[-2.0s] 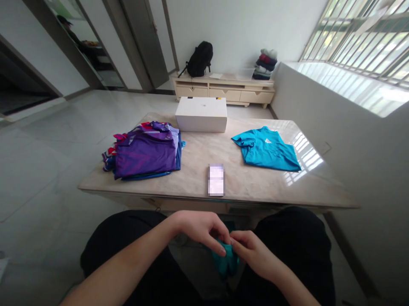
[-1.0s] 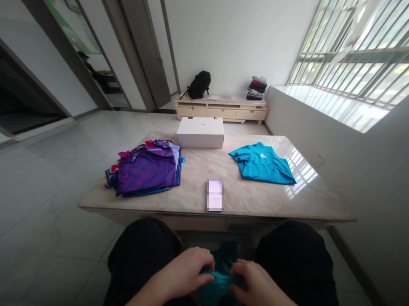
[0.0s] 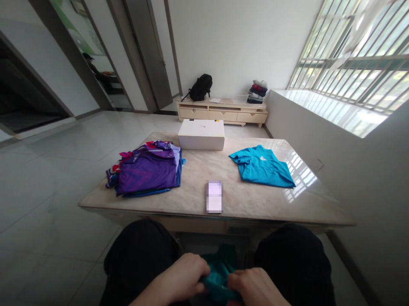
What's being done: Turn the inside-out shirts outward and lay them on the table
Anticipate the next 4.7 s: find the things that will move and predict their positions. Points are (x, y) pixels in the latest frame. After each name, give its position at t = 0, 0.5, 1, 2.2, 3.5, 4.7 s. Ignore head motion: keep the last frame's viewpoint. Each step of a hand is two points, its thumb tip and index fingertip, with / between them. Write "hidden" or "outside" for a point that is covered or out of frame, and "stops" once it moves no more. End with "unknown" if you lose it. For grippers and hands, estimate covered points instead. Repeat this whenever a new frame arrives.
teal green shirt: (219, 274) (225, 264) (222, 245) (228, 282) (227, 255) (228, 277)
left hand: (203, 295)/(202, 289) (195, 254)/(185, 258) (189, 228)/(185, 231) (224, 266)/(217, 268) (209, 269)/(206, 281) unknown
right hand: outside/(230, 296) (265, 274)/(258, 272) (257, 238)/(259, 242) (240, 263)/(240, 273) (243, 237)/(244, 231) (259, 253)/(250, 253)

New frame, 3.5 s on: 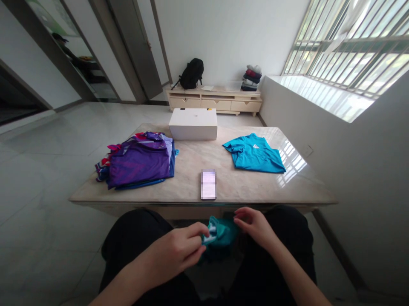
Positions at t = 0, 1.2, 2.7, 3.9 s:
teal green shirt: (219, 235) (222, 254) (218, 238) (221, 233)
right hand: (235, 219)/(236, 214) (251, 232)/(242, 233) (254, 218)/(246, 213) (254, 219)/(253, 220)

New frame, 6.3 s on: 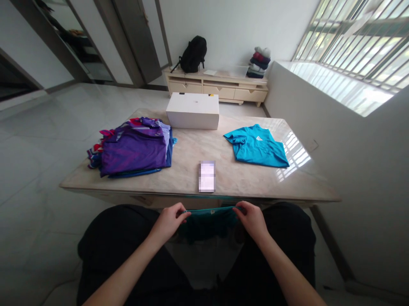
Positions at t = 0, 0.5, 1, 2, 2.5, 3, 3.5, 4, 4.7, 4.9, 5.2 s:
teal green shirt: (211, 224) (210, 226) (207, 226) (209, 224) (209, 225) (209, 226) (209, 226) (209, 228) (207, 224) (209, 226) (211, 240)
left hand: (191, 212)/(185, 217) (196, 212)/(189, 218) (201, 211)/(193, 217) (210, 218)/(210, 220) (210, 217)/(215, 222) (210, 216)/(215, 220) (208, 213)/(211, 218) (207, 216)/(210, 219) (196, 210)/(201, 208) (197, 213)/(202, 211) (193, 219)/(201, 215)
right hand: (234, 208)/(235, 209) (233, 209)/(234, 212) (225, 217)/(228, 221) (210, 221)/(213, 216) (212, 219)/(215, 216) (212, 217)/(215, 214) (212, 215)/(211, 209) (221, 224)/(214, 219) (221, 213)/(219, 214) (225, 217)/(222, 217) (230, 238)/(222, 236)

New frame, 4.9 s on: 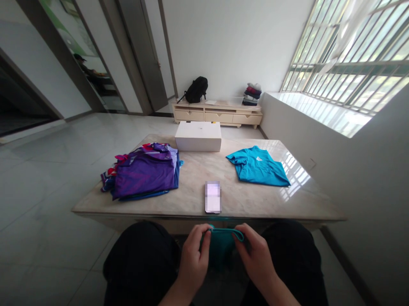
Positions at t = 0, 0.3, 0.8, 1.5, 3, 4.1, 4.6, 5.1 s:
teal green shirt: (221, 247) (224, 259) (237, 280) (239, 286) (240, 280) (256, 280) (250, 280) (245, 277)
left hand: (209, 233)/(213, 230) (207, 238)/(213, 234) (214, 254)/(220, 247) (221, 278)/(224, 265) (220, 273)/(226, 262) unknown
right hand: (235, 237)/(232, 237) (242, 256)/(235, 254) (260, 258)/(251, 255) (259, 269)/(253, 255) (259, 276)/(252, 269) (271, 255)/(265, 252) (269, 267)/(261, 267) (268, 250)/(260, 247)

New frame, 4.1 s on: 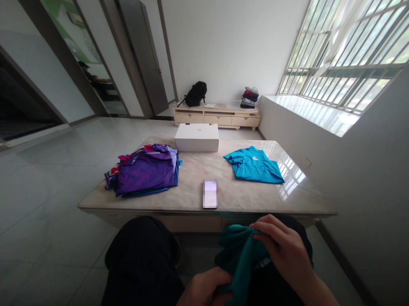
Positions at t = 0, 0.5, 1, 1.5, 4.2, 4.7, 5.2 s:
teal green shirt: (242, 255) (239, 260) (235, 257) (235, 257) (279, 129) (247, 215) (246, 195)
right hand: (256, 234)/(250, 232) (254, 244)/(246, 244) (255, 233)/(248, 230) (261, 235)/(254, 232) unknown

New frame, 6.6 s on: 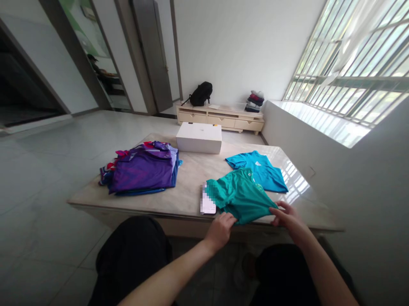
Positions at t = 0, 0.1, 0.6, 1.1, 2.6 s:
teal green shirt: (242, 196) (246, 208) (253, 247) (286, 128) (254, 167)
left hand: (230, 225)/(238, 223) (236, 244)/(246, 241) (242, 234)/(246, 235) (265, 112)/(263, 116) (157, 177)/(155, 173)
right hand: (267, 207)/(271, 205) (285, 217)/(281, 200) (292, 205)/(286, 203) (323, 119)/(319, 113) (248, 190)/(246, 186)

